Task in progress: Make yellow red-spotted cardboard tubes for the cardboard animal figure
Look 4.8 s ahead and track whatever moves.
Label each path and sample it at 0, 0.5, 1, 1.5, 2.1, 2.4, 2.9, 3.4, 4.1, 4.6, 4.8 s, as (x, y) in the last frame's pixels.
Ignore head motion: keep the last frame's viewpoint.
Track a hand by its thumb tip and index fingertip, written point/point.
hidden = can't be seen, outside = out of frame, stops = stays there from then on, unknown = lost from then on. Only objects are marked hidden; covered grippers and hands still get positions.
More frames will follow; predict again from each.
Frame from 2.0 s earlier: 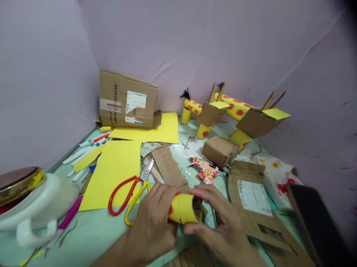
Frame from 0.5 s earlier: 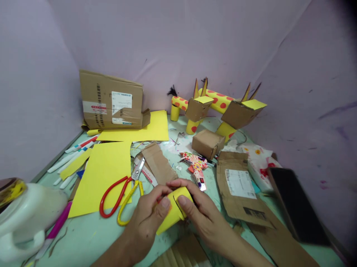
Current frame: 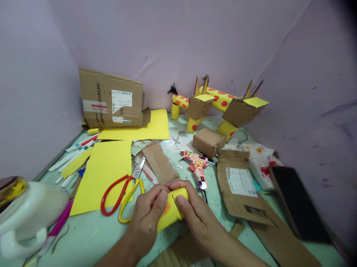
longer yellow cardboard tube with red spots: (168, 212) (162, 208) (168, 199) (170, 190) (167, 188) (161, 184) (159, 184) (157, 185) (160, 185) stops
short plain yellow cardboard tube: (181, 200) (179, 197) (185, 190) (188, 187) (186, 185) (188, 183) (185, 186) (185, 179) (185, 185) stops
left hand: (169, 189)/(174, 199) (166, 183)/(171, 196) (158, 176)/(174, 191) (174, 199)/(169, 179) (171, 197)/(166, 178) (163, 191)/(160, 173) (159, 182)/(157, 168) (158, 180)/(156, 172) (163, 186)/(157, 173) (161, 182)/(158, 172) (163, 182)/(160, 173)
right hand: (178, 196)/(170, 190) (184, 189)/(170, 177) (184, 185)/(177, 175) (187, 183)/(178, 174) (183, 202)/(181, 173) (186, 199)/(184, 170) (188, 197)/(183, 174) (186, 191)/(182, 175) (186, 194)/(184, 175) (183, 189)/(181, 170) (183, 189)/(180, 169)

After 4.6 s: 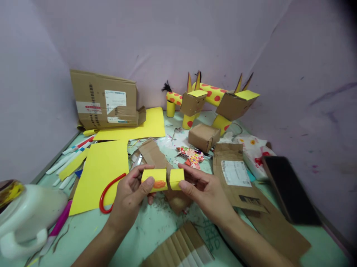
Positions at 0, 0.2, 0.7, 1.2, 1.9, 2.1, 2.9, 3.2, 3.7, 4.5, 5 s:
longer yellow cardboard tube with red spots: (155, 180) (157, 181) (157, 181) (158, 181) (155, 190) (156, 191) (156, 205) (155, 205) (157, 204) (161, 192) (158, 191)
short plain yellow cardboard tube: (177, 179) (177, 178) (176, 179) (177, 180) (174, 189) (173, 191) (173, 204) (170, 202) (172, 203) (172, 190) (179, 188)
left hand: (156, 177)/(154, 168) (158, 177)/(156, 168) (160, 178)/(157, 169) (160, 182)/(154, 169) (166, 199)/(164, 177) (164, 202)/(170, 178) (167, 226)/(171, 192) (169, 221)/(180, 196) (168, 216)/(175, 195) (153, 201)/(168, 184) (158, 186)/(160, 170)
right hand: (177, 183)/(176, 165) (177, 182)/(175, 164) (177, 183)/(173, 166) (177, 187)/(172, 166) (175, 200)/(170, 172) (174, 202)/(167, 176) (174, 212)/(159, 194) (172, 227)/(161, 187) (166, 227)/(161, 192) (178, 202)/(175, 168) (176, 191)/(169, 174)

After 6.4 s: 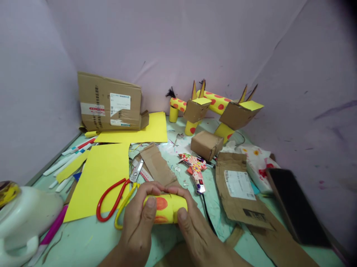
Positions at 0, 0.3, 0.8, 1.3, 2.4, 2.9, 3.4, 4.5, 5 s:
longer yellow cardboard tube with red spots: (160, 208) (157, 207) (160, 211) (159, 211) (165, 188) (150, 186) (153, 192) (171, 196) (162, 192)
short plain yellow cardboard tube: (179, 208) (180, 208) (183, 209) (176, 208) (185, 190) (169, 188) (155, 194) (192, 201) (183, 194)
left hand: (154, 196)/(161, 197) (155, 200)/(161, 198) (166, 213)/(167, 195) (153, 195)/(161, 202) (157, 186)/(157, 183) (154, 181)/(161, 188) (149, 180)/(156, 194) (170, 195)/(170, 201) (162, 188)/(159, 209)
right hand: (179, 207)/(168, 190) (176, 220)/(168, 187) (181, 193)/(167, 192) (172, 221)/(164, 194) (177, 200)/(177, 176) (192, 181)/(186, 170) (199, 186)/(195, 181) (179, 202)/(174, 188) (196, 207)/(178, 177)

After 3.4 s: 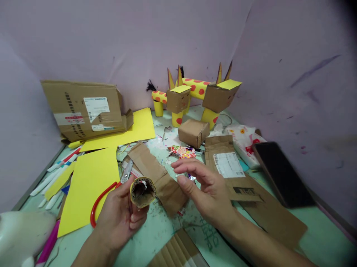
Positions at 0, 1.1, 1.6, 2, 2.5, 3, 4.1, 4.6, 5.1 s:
longer yellow cardboard tube with red spots: (141, 191) (156, 192) (146, 190) (152, 190) (148, 208) (153, 217) (151, 220) (151, 210) (163, 211)
short plain yellow cardboard tube: (143, 192) (177, 192) (167, 187) (172, 185) (165, 207) (168, 214) (165, 217) (170, 200) (172, 203)
left hand: (137, 180)/(141, 193) (152, 192)/(157, 197) (145, 186)/(146, 206) (138, 181)/(141, 195) (145, 187)/(150, 199) (145, 200)/(155, 208) (140, 196)/(153, 206) (146, 184)/(160, 190) (153, 199)/(164, 199)
right hand: (179, 177)/(174, 173) (165, 195)/(159, 184) (174, 198)/(160, 172) (160, 207)/(159, 174) (164, 220)/(161, 169) (172, 202)/(159, 180) (166, 203)/(158, 174) (159, 211)/(151, 183) (174, 182)/(159, 189)

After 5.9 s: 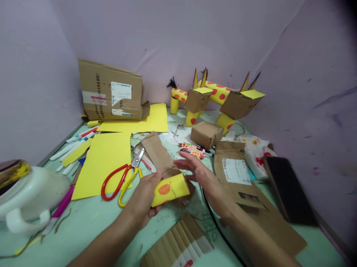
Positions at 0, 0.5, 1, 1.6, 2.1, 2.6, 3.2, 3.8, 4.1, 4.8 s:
longer yellow cardboard tube with red spots: (162, 191) (168, 189) (168, 193) (171, 201) (175, 201) (168, 188) (172, 190) (177, 188) (176, 188) (161, 171)
short plain yellow cardboard tube: (180, 185) (184, 187) (182, 191) (190, 190) (190, 191) (177, 175) (182, 174) (179, 172) (171, 170) (155, 158)
left hand: (163, 169)/(167, 182) (163, 169)/(170, 183) (164, 170)/(167, 187) (168, 173)/(187, 196) (189, 213)/(198, 193) (186, 200)/(182, 181) (188, 203)/(187, 183) (188, 198)/(183, 176) (184, 195)/(183, 178) (172, 175)/(163, 176)
right hand: (196, 166)/(178, 156) (187, 164)/(169, 174) (187, 170)/(168, 170) (170, 200)/(178, 166) (169, 202)/(181, 184) (186, 205)/(182, 158) (178, 192)/(175, 168) (177, 187)/(177, 163) (187, 180)/(172, 159) (187, 166)/(185, 157)

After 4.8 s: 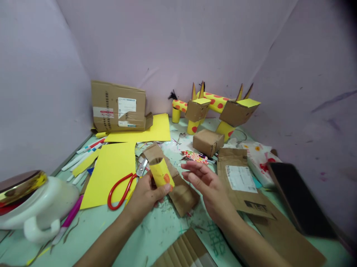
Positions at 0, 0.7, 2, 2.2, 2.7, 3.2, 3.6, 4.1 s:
longer yellow cardboard tube with red spots: (164, 179) (177, 189) (186, 184) (184, 187) (179, 186) (180, 182) (181, 183) (184, 177)
short plain yellow cardboard tube: (158, 166) (180, 173) (178, 167) (174, 171) (162, 178) (165, 176) (164, 178) (166, 179)
narrow yellow paper strip: (86, 162) (86, 162) (92, 151) (91, 156) stops
left hand: (174, 183)/(166, 184) (183, 203)/(184, 187) (97, 151)/(82, 152) (129, 144)/(129, 143) (170, 186)/(172, 173) (166, 169)/(169, 168) (166, 170)/(169, 170) (167, 167)/(171, 171)
right hand: (189, 173)/(187, 165) (180, 185)/(173, 176) (190, 165)/(173, 176) (185, 169)/(171, 180) (181, 181)/(172, 177) (178, 187)/(173, 171) (180, 189)/(177, 170) (179, 190)/(183, 163)

